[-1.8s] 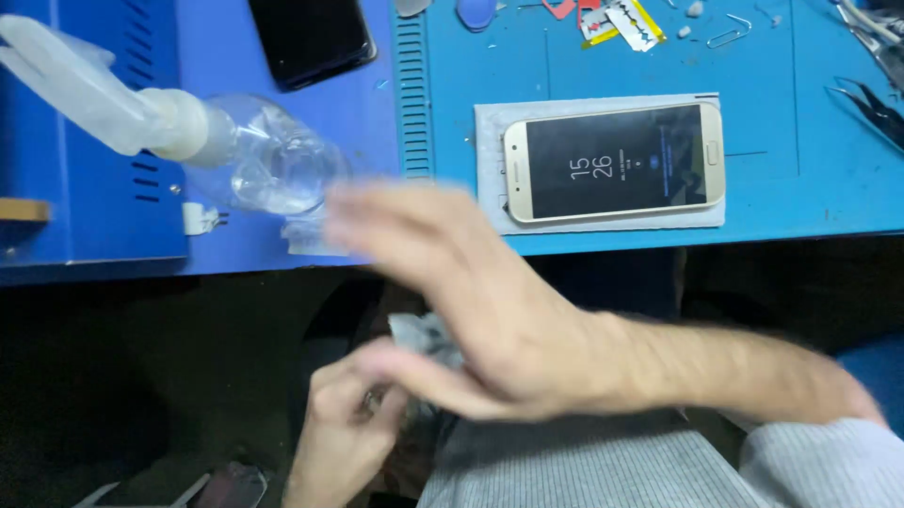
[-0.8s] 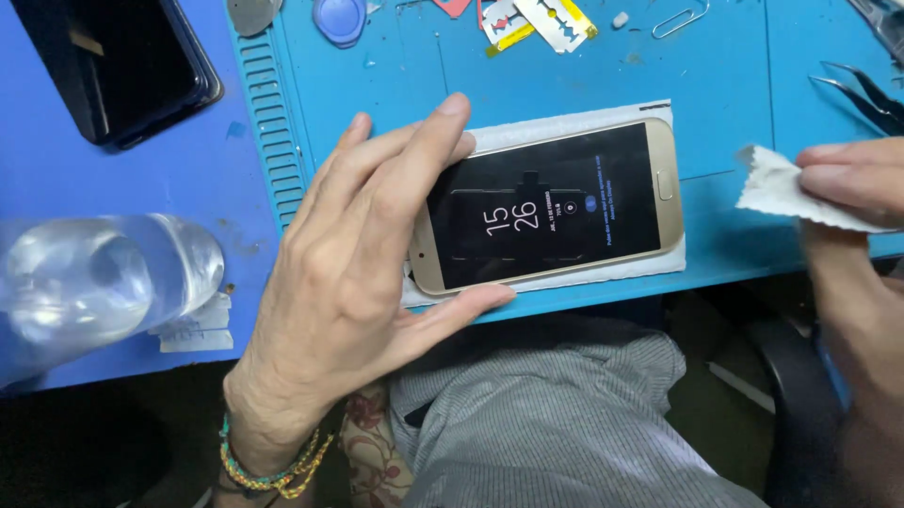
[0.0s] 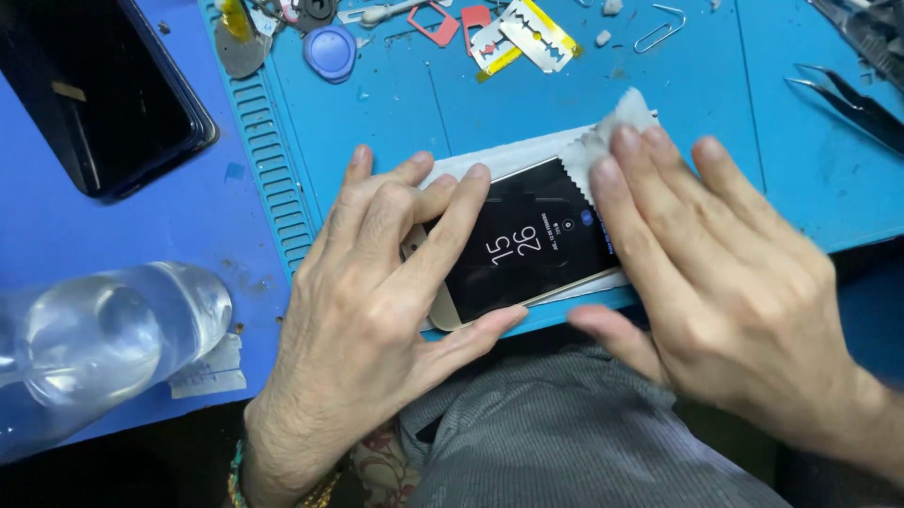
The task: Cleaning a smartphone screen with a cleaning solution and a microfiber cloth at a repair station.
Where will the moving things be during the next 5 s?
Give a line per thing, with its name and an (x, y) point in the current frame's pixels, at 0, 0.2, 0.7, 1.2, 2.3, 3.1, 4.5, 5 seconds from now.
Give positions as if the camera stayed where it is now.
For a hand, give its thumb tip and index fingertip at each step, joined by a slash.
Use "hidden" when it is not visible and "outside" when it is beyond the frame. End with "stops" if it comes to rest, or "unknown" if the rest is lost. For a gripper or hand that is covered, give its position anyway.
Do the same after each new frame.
gold smartphone: (534, 237) (536, 231) (544, 233) (542, 234) (540, 227) (530, 233) (535, 182) (528, 197)
white microfiber cloth: (610, 138) (618, 185) (570, 250) (514, 220) (534, 174) (396, 280) (467, 259) (439, 280)
left hand: (530, 304)/(480, 171) (528, 310)/(482, 173) (526, 313)/(478, 177) (523, 313)/(472, 169) (547, 335)/(410, 143) (453, 281)/(339, 179) (542, 290)/(354, 158) (504, 320)/(318, 175)
right hand: (565, 325)/(601, 167) (590, 373)/(606, 215) (599, 438)/(563, 286) (516, 413)/(501, 253) (528, 318)/(526, 192) (432, 472)/(405, 324) (489, 254)/(458, 252) (459, 274)/(440, 272)

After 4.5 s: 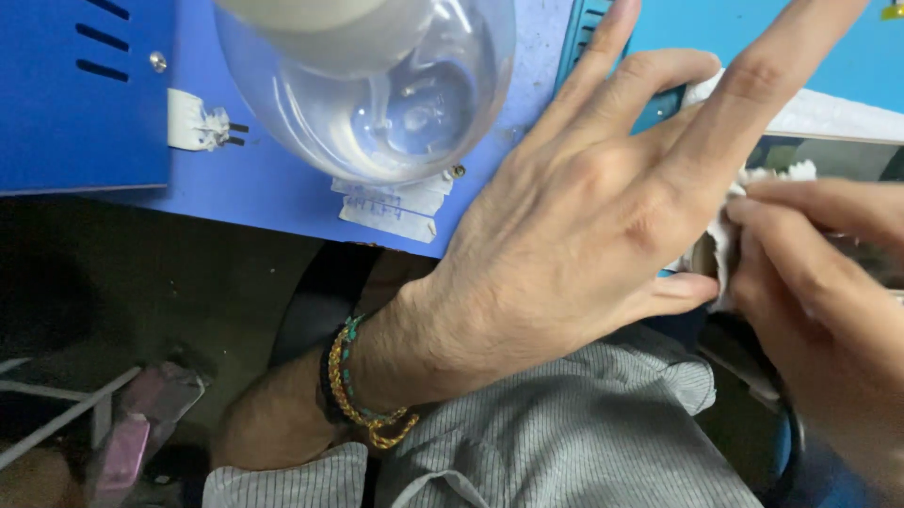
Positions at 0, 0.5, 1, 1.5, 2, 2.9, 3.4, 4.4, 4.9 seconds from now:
gold smartphone: (833, 169) (871, 183) (879, 188) (871, 194) (864, 196) (869, 217) (878, 199) (864, 218) outside
white microfiber cloth: (734, 219) (727, 226) (741, 215) (727, 211) (729, 210) (749, 246) (734, 178) (878, 255) outside
left hand: (725, 284)/(833, 29) (695, 298)/(819, 23) (689, 290)/(816, 25) (695, 292)/(813, 37) (696, 287)/(812, 43) (685, 299)/(814, 47) (698, 299)/(814, 38) (703, 297)/(803, 56) (749, 295)/(812, 71)
right hand: (760, 223)/(742, 206) (764, 229)/(742, 219) (763, 230)/(748, 210) (759, 223)/(740, 203) (767, 217)/(746, 201) (776, 354)/(723, 281) (752, 320)/(721, 206) (832, 375)/(849, 272) (873, 388)/(896, 282)

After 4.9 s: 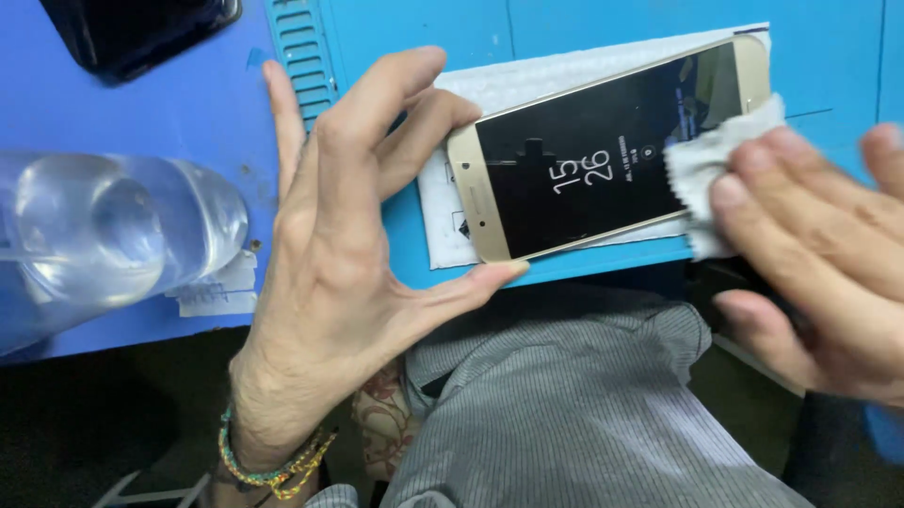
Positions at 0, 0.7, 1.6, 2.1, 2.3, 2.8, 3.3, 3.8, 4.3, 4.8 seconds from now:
gold smartphone: (607, 151) (649, 144) (707, 90) (617, 135) (752, 85) (724, 71) (649, 105) (662, 117) (754, 85) (789, 77)
white microfiber cloth: (718, 169) (736, 139) (485, 159) (703, 102) (503, 135) (569, 112) (646, 85) (737, 53) (794, 36) outside
left hand: (537, 261)/(412, 75) (564, 273)/(525, 131) (474, 176)/(474, 172) (471, 177)/(504, 169) (460, 172)/(483, 177) (454, 168)/(475, 182) (515, 180)/(510, 135) (508, 177)/(526, 130) (718, 100)/(717, 54) (768, 109)/(775, 60)
right hand: (717, 304)/(704, 192) (755, 225)/(783, 158) (591, 218)/(522, 157) (770, 78)/(762, 128) (607, 189)/(542, 146) (548, 206)/(492, 156) unknown

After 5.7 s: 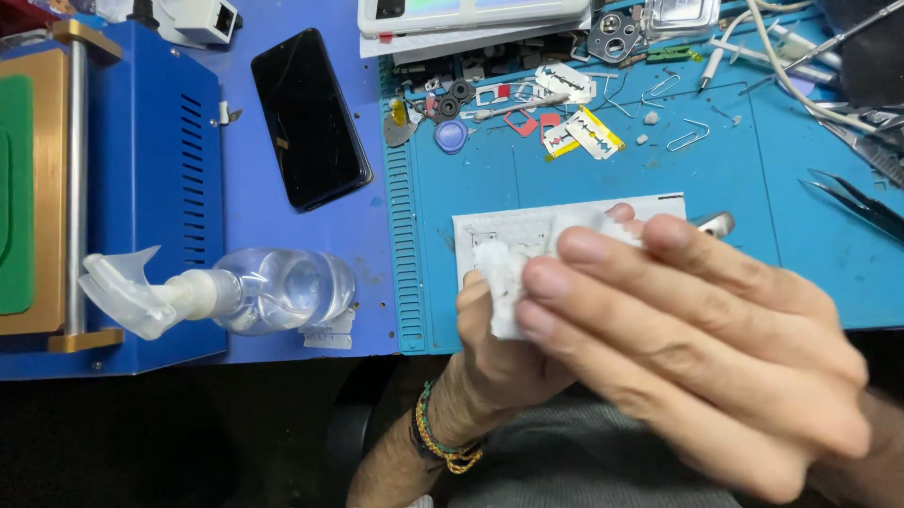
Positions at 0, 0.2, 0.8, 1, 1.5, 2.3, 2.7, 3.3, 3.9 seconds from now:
gold smartphone: (706, 227) (596, 287) (593, 266) (603, 272) (532, 300) (628, 246) (603, 241) (651, 247) (669, 246)
white microfiber cloth: (516, 275) (640, 247) (658, 214) (668, 222) (620, 261) (503, 237) (660, 231) (515, 281) (530, 265)
left hand: (568, 303)/(556, 310) (579, 283)/(562, 259) (564, 281)/(551, 255) (567, 291)/(560, 263) (508, 307)/(471, 285) (504, 299)/(520, 264) (545, 287)/(532, 264) (522, 290)/(521, 278) (521, 290)/(530, 271)
right hand: (621, 370)/(547, 312) (693, 273)/(681, 220) (685, 197)/(680, 175) (674, 223)/(695, 200) (621, 252)/(628, 224) (535, 308)/(503, 275) (702, 236)/(678, 208) (583, 312)/(553, 274) (598, 305)/(554, 269)

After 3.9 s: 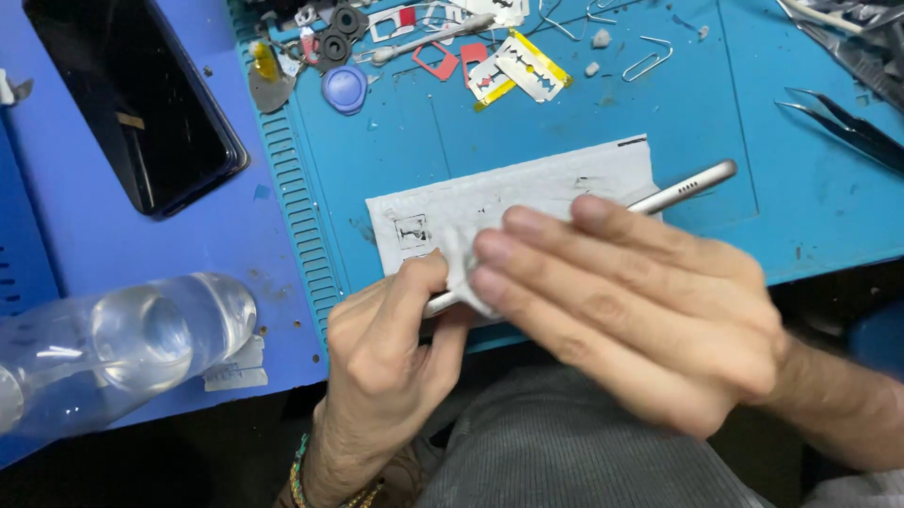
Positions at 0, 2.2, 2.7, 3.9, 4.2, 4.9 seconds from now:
gold smartphone: (636, 209) (477, 239) (554, 267) (532, 240) (530, 239) (525, 246)
left hand: (462, 285)/(470, 263) (369, 282)/(394, 233) (613, 397)/(618, 376) (504, 311)/(413, 185) (499, 299)/(407, 186) (498, 302)/(405, 182)
right hand: (560, 310)/(498, 264) (830, 236)/(834, 173) (645, 232)/(626, 207) (534, 293)/(553, 161) (540, 297)/(547, 159) (536, 306)/(525, 167)

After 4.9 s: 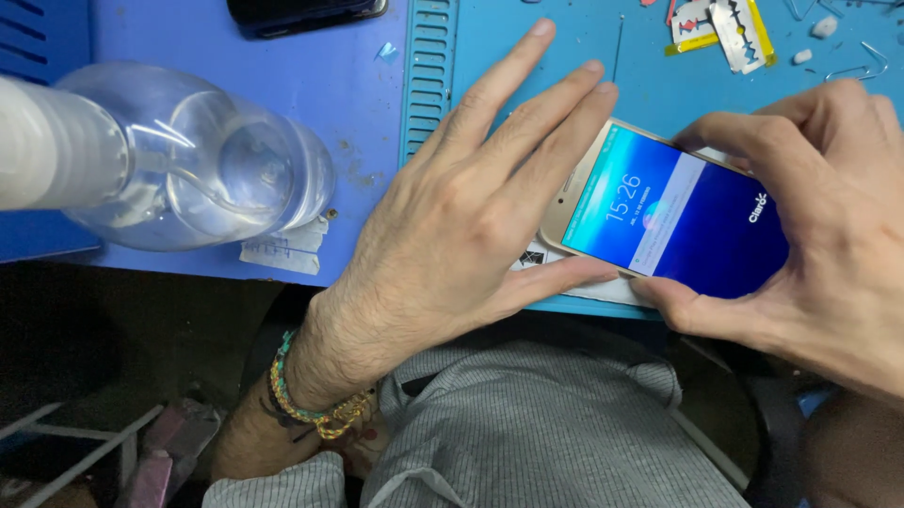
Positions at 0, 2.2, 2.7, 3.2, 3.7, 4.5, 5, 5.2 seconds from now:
gold smartphone: (678, 219) (701, 214) (694, 221) (727, 216) (751, 220) (731, 227) (867, 242) hidden
left hand: (628, 269)/(605, 97) (635, 285)/(633, 97) (644, 294)/(648, 119) (648, 283)/(659, 112) (705, 301)/(713, 136) (709, 300)/(847, 197) (791, 268)/outside outside
right hand: (636, 286)/(691, 137) (805, 283)/outside (754, 313)/(890, 156) (831, 249)/(884, 178) (883, 210)/outside (897, 224)/outside (902, 221)/outside outside

